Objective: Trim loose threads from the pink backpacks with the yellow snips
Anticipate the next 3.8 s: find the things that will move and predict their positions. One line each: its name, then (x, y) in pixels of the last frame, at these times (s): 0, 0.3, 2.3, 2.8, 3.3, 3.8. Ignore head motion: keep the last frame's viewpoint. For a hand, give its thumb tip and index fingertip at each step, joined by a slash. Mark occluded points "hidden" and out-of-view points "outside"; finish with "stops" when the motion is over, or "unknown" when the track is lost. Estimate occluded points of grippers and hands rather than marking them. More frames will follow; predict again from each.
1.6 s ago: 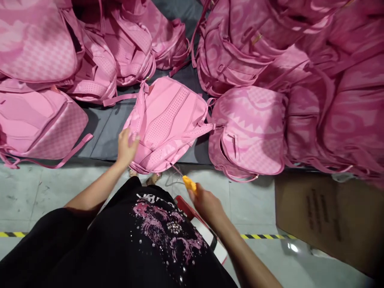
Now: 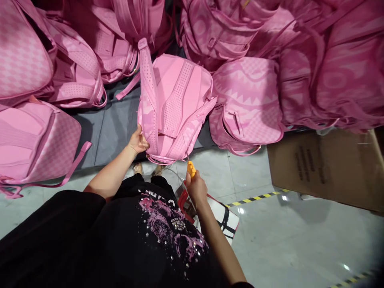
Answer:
yellow tool with metal nozzle: (191, 170) (178, 183) hidden hidden (199, 125) (192, 144)
pink shark-print backpack: (176, 108) (175, 109) (182, 131) (175, 117) (156, 113) (157, 119)
left hand: (139, 122)/(151, 130) (144, 122)/(151, 130) (168, 105)/(165, 109) (176, 135)/(179, 135) (150, 114)/(154, 115) (153, 112)/(157, 111)
right hand: (190, 175)/(193, 176) (177, 192)/(179, 191) unknown

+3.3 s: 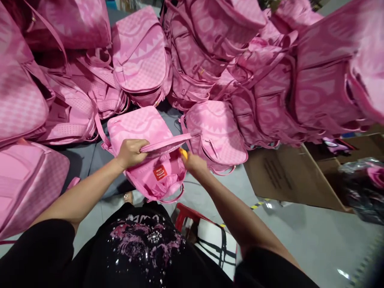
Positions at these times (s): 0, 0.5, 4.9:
yellow tool with metal nozzle: (184, 154) (181, 172) hidden
pink shark-print backpack: (149, 150) (150, 154) (245, 117)
right hand: (182, 157)/(187, 158) (179, 169)/(173, 181) unknown

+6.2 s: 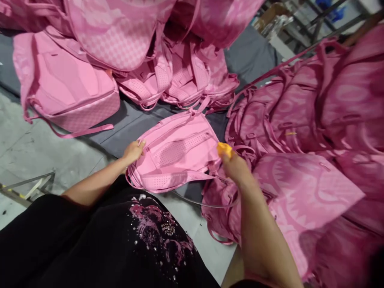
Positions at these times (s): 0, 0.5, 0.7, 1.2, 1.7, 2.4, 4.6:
yellow tool with metal nozzle: (225, 150) (215, 159) (238, 181) (259, 198) (178, 217) (163, 194) (153, 210)
pink shark-print backpack: (175, 152) (176, 154) (178, 154) (183, 154) (188, 153) (190, 151) (189, 156)
left hand: (144, 141)/(144, 149) (157, 159)/(157, 148) (169, 188)/(174, 171) (175, 172)/(175, 166) (154, 147)/(152, 145) (160, 147)/(163, 154) (176, 181)/(188, 177)
right hand: (214, 155)/(214, 159) (216, 166)/(213, 174) (232, 183)/(229, 183) (246, 204)/(240, 201) (176, 223)/(175, 224) (160, 198)/(162, 197) (150, 215)/(151, 210)

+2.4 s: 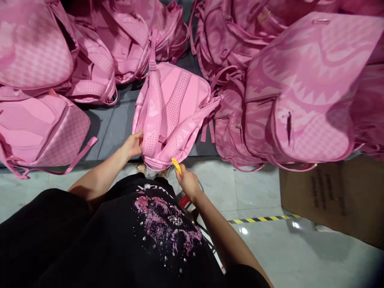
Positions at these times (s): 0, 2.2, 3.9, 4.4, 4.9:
yellow tool with metal nozzle: (176, 166) (176, 184) (171, 153) (178, 149) (185, 145)
pink shark-print backpack: (173, 114) (172, 118) (178, 126) (176, 126) (180, 123)
left hand: (145, 128)/(152, 133) (178, 147)/(185, 136) (190, 93)/(178, 103) (182, 90)/(171, 102) (197, 85)/(182, 97)
right hand: (175, 171)/(178, 169) (175, 189)/(175, 185) (171, 158)/(174, 156) unknown

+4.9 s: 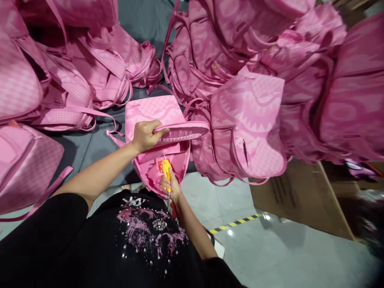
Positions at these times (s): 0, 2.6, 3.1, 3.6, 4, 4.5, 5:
yellow tool with metal nozzle: (166, 169) hidden hidden (190, 150) (168, 159) (165, 163) (152, 129)
pink shark-print backpack: (161, 144) (270, 108) stops
pink shark-print backpack: (107, 78) (107, 78) (99, 72) (130, 130) (156, 154) (156, 154) (142, 157)
pink shark-print backpack: (65, 98) (65, 98) (65, 98) (65, 98) (80, 174) (48, 150) (50, 159)
pink shark-print backpack: (19, 72) (19, 72) (19, 72) (19, 72) outside outside outside
left hand: (170, 127)/(158, 132) (191, 131)/(184, 119) (118, 102)/(112, 91) (142, 164)/(144, 157) (126, 190)/(131, 174) (91, 160)/(79, 148) (119, 182)/(102, 174)

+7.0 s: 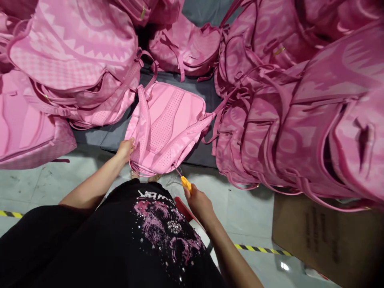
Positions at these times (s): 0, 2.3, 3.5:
yellow tool with metal nozzle: (186, 184) (170, 188) (179, 187)
pink shark-print backpack: (168, 128) (175, 117) hidden
left hand: (136, 136)/(135, 136) (152, 120)/(157, 129) unknown
right hand: (185, 188)/(188, 191) (168, 191)/(169, 192) (174, 191)/(178, 186)

